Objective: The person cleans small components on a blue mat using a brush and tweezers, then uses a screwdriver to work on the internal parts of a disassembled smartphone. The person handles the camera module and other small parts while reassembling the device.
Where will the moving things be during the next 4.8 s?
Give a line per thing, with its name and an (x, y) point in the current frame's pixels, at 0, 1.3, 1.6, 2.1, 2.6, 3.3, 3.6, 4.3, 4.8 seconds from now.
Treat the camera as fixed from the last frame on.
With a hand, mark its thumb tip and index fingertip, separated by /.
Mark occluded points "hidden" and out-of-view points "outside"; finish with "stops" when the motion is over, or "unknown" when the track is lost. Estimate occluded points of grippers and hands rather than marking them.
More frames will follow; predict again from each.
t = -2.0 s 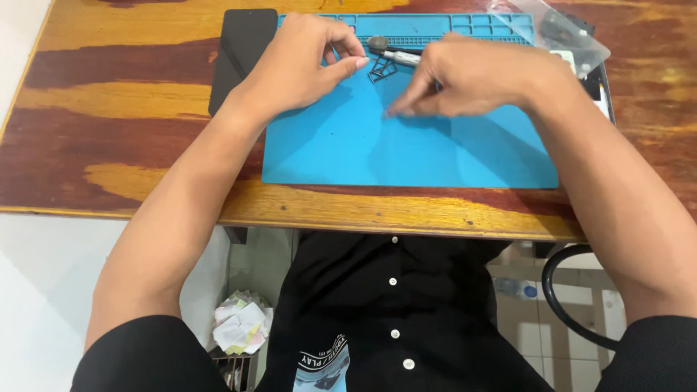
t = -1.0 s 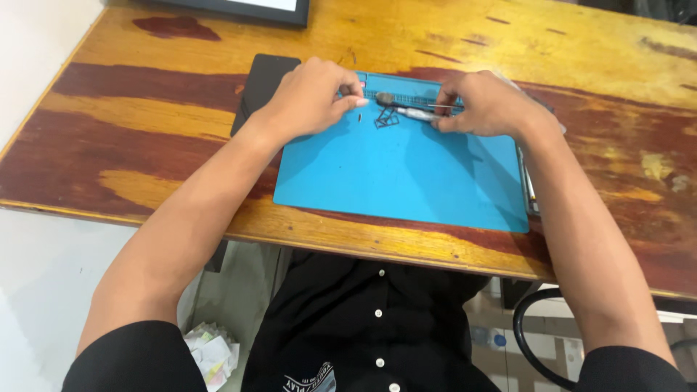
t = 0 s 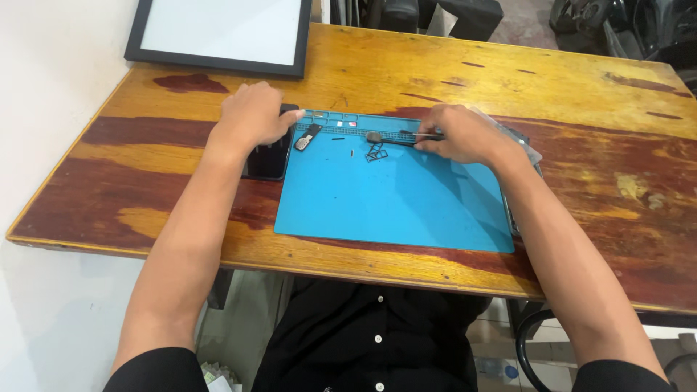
black cleaning brush: (412, 143) (421, 139) (430, 160) (419, 148) (407, 164) (411, 143) (387, 179) (394, 166) (398, 145)
flat metal pry tool: (428, 134) hidden (454, 155) (440, 148) (434, 162) (432, 144) (429, 145) (422, 146) (418, 146)
left hand: (301, 116)/(269, 127) (329, 127)/(319, 96) (374, 152)/(382, 120) (367, 138)/(377, 131) (338, 124)/(357, 128) (346, 134)/(370, 139) (354, 128)/(346, 122) (353, 150)/(351, 136) (351, 146)/(355, 136)
right hand: (423, 149)/(423, 142) (449, 151)/(435, 138) (453, 171)/(437, 160) (436, 160)/(424, 144) (431, 175)/(415, 160) (422, 151)/(410, 137) (416, 187)/(401, 176) (408, 172)/(396, 162) (412, 154)/(402, 141)

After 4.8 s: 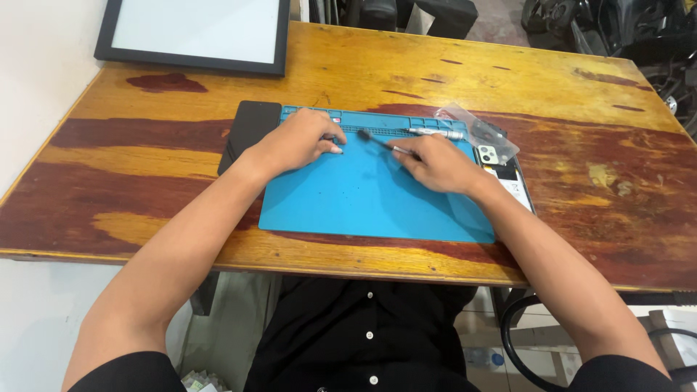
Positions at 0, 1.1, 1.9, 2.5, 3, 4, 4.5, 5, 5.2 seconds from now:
black cleaning brush: (392, 148) (381, 142) (358, 184) (357, 150) (352, 161) (353, 173) (348, 200) (362, 188) (365, 177)
left hand: (338, 152)/(341, 142) (307, 130)/(316, 123) (308, 126)/(314, 123) (316, 139)/(309, 132) (314, 129)/(310, 124) stops
right hand: (398, 158)/(387, 145) (384, 150)/(373, 135) (370, 192)/(353, 182) (371, 160)/(365, 145) (375, 171)/(359, 160) (371, 179)/(364, 179) (367, 199)/(383, 200) (376, 191)/(386, 192) (377, 172)/(396, 179)

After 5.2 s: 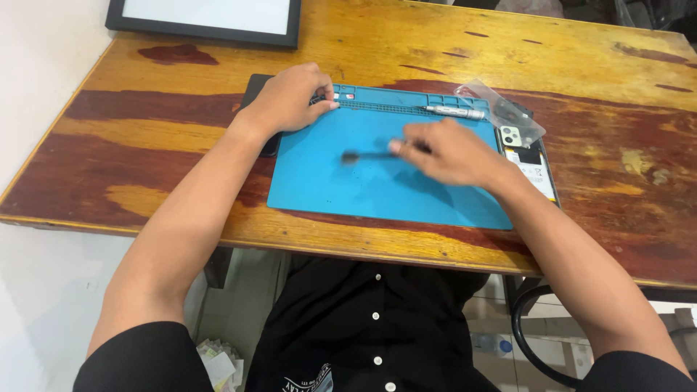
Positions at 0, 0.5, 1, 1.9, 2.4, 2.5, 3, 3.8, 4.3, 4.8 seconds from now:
black cleaning brush: (383, 156) (391, 159) (396, 181) (459, 175) (391, 162) (401, 153) (385, 151) (368, 195) (378, 185) (372, 180)
flat metal pry tool: hidden hidden hidden (466, 144) (425, 133) (416, 131) (400, 135) hidden hidden (389, 163)
left hand: (333, 108)/(327, 98) (333, 108)/(327, 100) (335, 110)/(327, 101) (336, 108)/(329, 98) (332, 111)/(328, 95) (334, 110)/(333, 85) (335, 110)/(332, 78) (333, 110)/(333, 84) stops
right hand: (396, 150)/(415, 158) (408, 149)/(408, 151) (416, 168)/(424, 172) (475, 159)/(490, 166) (410, 151)/(415, 154) (419, 139)/(435, 148) (396, 142)/(408, 149) (376, 180)/(390, 190) (403, 172)/(397, 169) (394, 168)/(400, 173)

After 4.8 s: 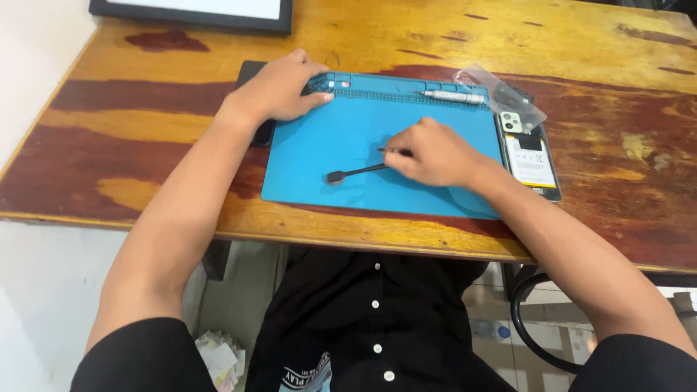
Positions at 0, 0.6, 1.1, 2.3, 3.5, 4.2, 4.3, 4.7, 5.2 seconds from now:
black cleaning brush: (370, 169) (375, 162) (454, 144) (395, 160) stops
flat metal pry tool: (388, 150) (429, 132) (462, 117) (386, 138) (414, 140) stops
clear phone back cover: (502, 96) (502, 96) (502, 96) (502, 96) (513, 91) (564, 109) (577, 113) stops
left hand: (328, 100)/(327, 72) (333, 97)/(325, 73) (352, 105)/(350, 65) (354, 99)/(357, 65) (286, 98)/(264, 69) (287, 99)/(265, 75) (287, 102)/(265, 77) (327, 101)/(318, 60) (378, 176)/(391, 133)
right hand: (393, 156)/(399, 161) (405, 147)/(412, 152) (471, 130)/(483, 138) (391, 147)/(397, 139) (513, 132)/(527, 91) (567, 114)/(567, 107) (577, 123)/(586, 124) (527, 125)/(546, 116) (499, 153)/(524, 115)

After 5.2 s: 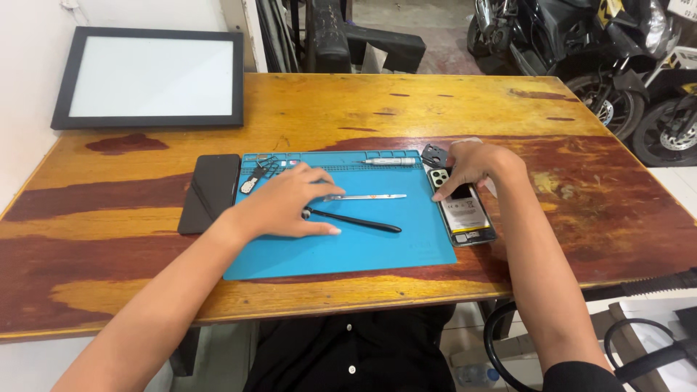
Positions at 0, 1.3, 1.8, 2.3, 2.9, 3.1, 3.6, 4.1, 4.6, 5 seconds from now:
black cleaning brush: (351, 220) (327, 184) (320, 174) stops
silver screwdriver: (389, 161) (389, 161) (388, 163) (395, 141) (375, 181) (375, 182) (367, 184) (350, 179) (339, 198) (341, 203)
flat metal pry tool: (367, 197) (358, 185) (333, 183) (333, 183) (333, 183) (333, 183) (333, 183) (333, 183) hidden hidden
opened smartphone with exposed battery: (461, 206) (367, 229) (363, 226) stops
pale camera lens cover: (439, 177) (337, 238) (339, 239) (338, 235) (299, 201) (302, 203) (302, 204) (311, 206) stops
left hand: (335, 235)/(341, 196) (308, 191)/(312, 183) (320, 194)/(319, 171) (347, 255)/(347, 229) (310, 218)/(308, 195) (313, 221)/(314, 196) (321, 215)/(316, 197) (325, 250)/(327, 196) (335, 247)/(327, 212) (332, 260)/(328, 211)
right hand: (441, 200)/(456, 165) (316, 220)/(317, 212) (380, 167)/(381, 148) (393, 148)/(396, 139) (362, 181)/(371, 184) (363, 179)/(372, 182) (358, 190)/(366, 181) (348, 191)/(349, 178) (339, 191)/(347, 175) (346, 193)/(346, 173)

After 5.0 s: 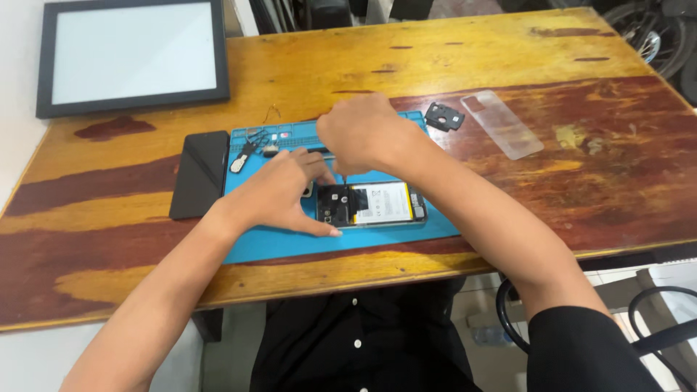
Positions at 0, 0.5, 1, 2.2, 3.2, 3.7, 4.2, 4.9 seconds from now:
silver screwdriver: (343, 174) (326, 176) (323, 165) hidden hidden hidden hidden hidden
left hand: (333, 237)/(327, 185) (314, 242)/(308, 189) (319, 217)/(327, 161) (318, 200)/(319, 181) (329, 199)/(326, 186) (322, 188)/(308, 169) (289, 176)/(298, 167) (308, 176)/(302, 175)
right hand: (345, 165)/(344, 142) (306, 170)/(346, 150) (307, 181)/(305, 143) (327, 164)/(338, 164) (309, 166)/(331, 172) (310, 166)/(308, 152) (304, 161)/(304, 142) (312, 172)/(302, 145)

